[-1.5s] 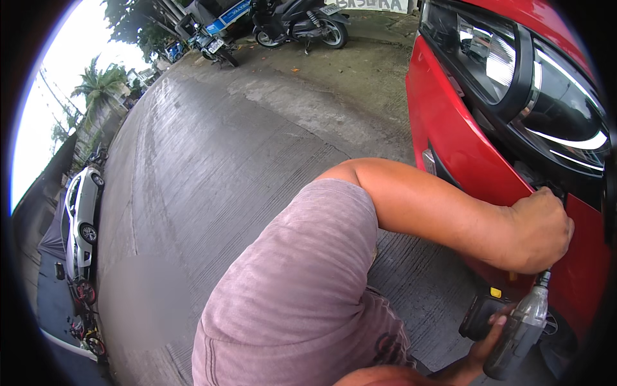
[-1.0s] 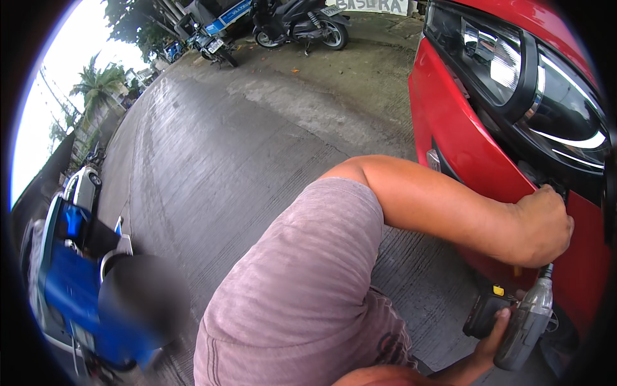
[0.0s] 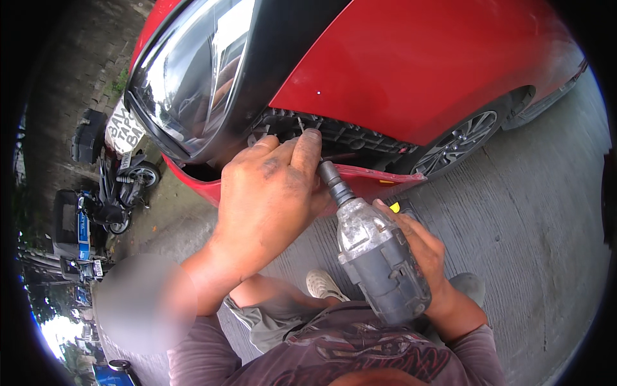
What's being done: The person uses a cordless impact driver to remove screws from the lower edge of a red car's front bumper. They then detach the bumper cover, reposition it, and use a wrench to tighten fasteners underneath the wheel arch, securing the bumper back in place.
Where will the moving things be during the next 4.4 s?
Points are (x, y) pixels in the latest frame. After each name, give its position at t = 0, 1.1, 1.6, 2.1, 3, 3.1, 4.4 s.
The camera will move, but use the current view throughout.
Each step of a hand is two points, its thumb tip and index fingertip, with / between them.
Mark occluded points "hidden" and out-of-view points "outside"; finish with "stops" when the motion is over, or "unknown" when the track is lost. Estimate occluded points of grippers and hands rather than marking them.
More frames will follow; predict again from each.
cordless impact driver: (378, 256) (379, 260) (376, 264) (359, 271) (367, 267) stops
red front bumper cover: (357, 183) (362, 179) (356, 179) (358, 178) (363, 180) (360, 180) (369, 176)
left hand: (317, 189)/(315, 135) (323, 173)/(312, 134) (307, 164)/(309, 148) (326, 171)/(310, 147) (329, 171)/(304, 147) (319, 170)/(300, 149) (347, 175)/(307, 156)

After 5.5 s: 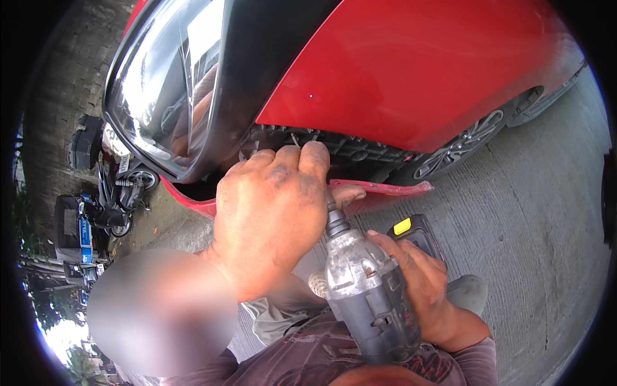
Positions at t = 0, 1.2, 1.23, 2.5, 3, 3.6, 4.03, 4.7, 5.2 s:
cordless impact driver: (368, 292) (328, 270) (329, 270) (320, 273) (335, 278) (344, 274) (334, 269) (467, 270) (433, 258)
red front bumper cover: (371, 196) (362, 197) (363, 199) (217, 231) (220, 230) (217, 227) (213, 220) (318, 186) (317, 181)
left hand: (348, 193)/(305, 171) (330, 209)/(326, 162) (327, 209)/(326, 162) (315, 232)/(336, 181) (316, 233)/(337, 175) (315, 234)/(335, 173) (316, 219)/(338, 164) (289, 189)/(259, 150) (290, 171)/(231, 136)
right hand: (367, 288)/(376, 227) (359, 281)/(373, 223) (360, 281)/(373, 223) (366, 280)/(375, 233) (368, 275)/(376, 231) (368, 275)/(378, 227) (371, 267)/(374, 208) (453, 265)/(482, 242) (432, 268)/(443, 249)

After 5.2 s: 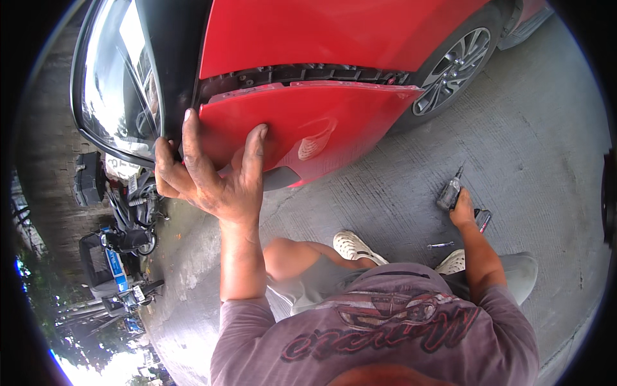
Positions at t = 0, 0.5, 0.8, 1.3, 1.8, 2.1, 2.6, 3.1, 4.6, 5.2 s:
cordless impact driver: (451, 195) (479, 216) stops
red front bumper cover: (294, 130) (289, 126) (307, 119) (313, 113) (275, 123) (217, 119) (321, 161) (281, 133) (257, 182) (259, 181)
left hand: (266, 129)/(195, 111) (251, 124)/(166, 114) (252, 102)/(163, 99) (245, 87)/(162, 92) (359, 217)/(361, 206) (354, 130)/(344, 125) (380, 107)/(360, 91) (128, 153)/(92, 163) (238, 158)/(225, 141) (236, 146)/(226, 133)
right hand: (454, 208)/(462, 186) (416, 166)/(428, 156) (388, 90)/(386, 87) (385, 89)/(388, 84) (387, 83)/(378, 75) (388, 83)/(377, 77) (389, 85)/(378, 83) (388, 86)/(378, 81) (265, 153)/(269, 141) (261, 142)/(269, 133)

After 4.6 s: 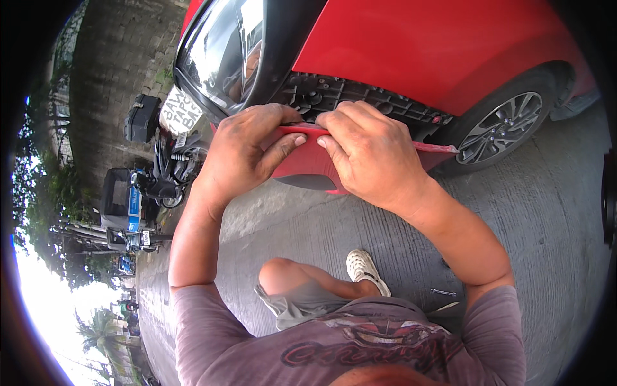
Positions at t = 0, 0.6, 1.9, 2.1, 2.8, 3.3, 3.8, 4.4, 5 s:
red front bumper cover: (308, 159) (310, 160) (320, 134) (315, 132) (324, 127) (357, 130) (269, 127) (356, 140) (352, 149)
left hand: (301, 136)/(295, 120) (303, 127)/(297, 115) (286, 161)/(266, 160) (288, 155)/(258, 157) (270, 156)/(255, 151) (335, 132)/(252, 152) (313, 116)/(229, 137) (286, 95)/(196, 111) (285, 83)/(196, 101)
right hand: (323, 139)/(329, 131) (323, 130)/(331, 126) (369, 109)/(361, 90) (366, 102)/(357, 87) (372, 116)/(343, 79) (322, 233)/(326, 220) (290, 169)/(307, 155) (388, 225)/(400, 208) (416, 218)/(429, 200)

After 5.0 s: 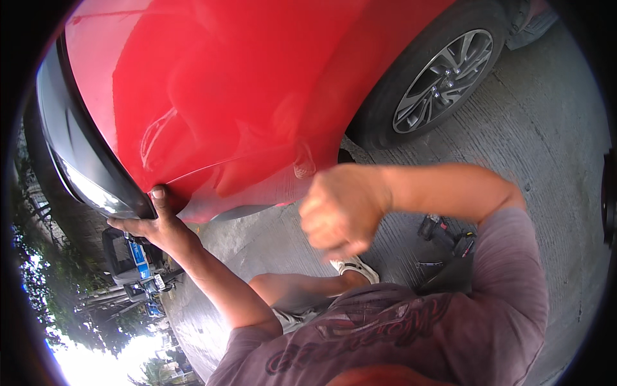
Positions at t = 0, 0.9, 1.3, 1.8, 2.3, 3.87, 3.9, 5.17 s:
red front bumper cover: (255, 188) (227, 188) (229, 191) (240, 189) (242, 182) (244, 180) (244, 180) (231, 177)
left hand: (154, 181)/(116, 213) (164, 188)/(109, 211) (151, 207)/(103, 216) (126, 203)/(95, 217) (130, 190)/(96, 211) (149, 182)/(101, 212) (148, 181)/(101, 212) (123, 185)/(93, 219)
right hand: (328, 253)/(338, 230) (345, 160)/(349, 134) (340, 159)/(343, 129) (311, 157)/(327, 129) (308, 149)/(324, 124) (313, 137)/(311, 120) (312, 136)/(311, 121) (316, 177)/(312, 155)

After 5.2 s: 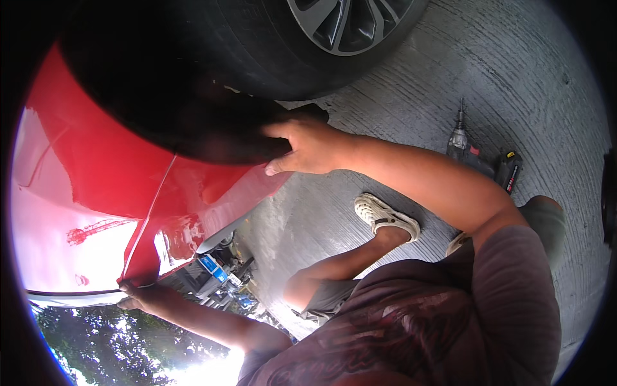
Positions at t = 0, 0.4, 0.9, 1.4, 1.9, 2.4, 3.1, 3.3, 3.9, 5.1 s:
cordless impact driver: (472, 156) (472, 156) (472, 156) (472, 156) (472, 156) (479, 172) outside outside hidden hidden
red front bumper cover: (198, 207) (200, 207) (211, 248) stops
small silver wrench: (462, 205) (462, 205) (462, 205) (462, 205) (460, 204) (351, 236) (190, 375) hidden hidden hidden
left hand: (116, 278)/(122, 300) (122, 265)/(125, 295) unknown
right hand: (271, 169)/(258, 144) (264, 175)/(260, 141) (452, 127)/(457, 108) (470, 194)/(472, 189) (475, 194)/(476, 188) (493, 181)/(497, 173) outside outside unknown

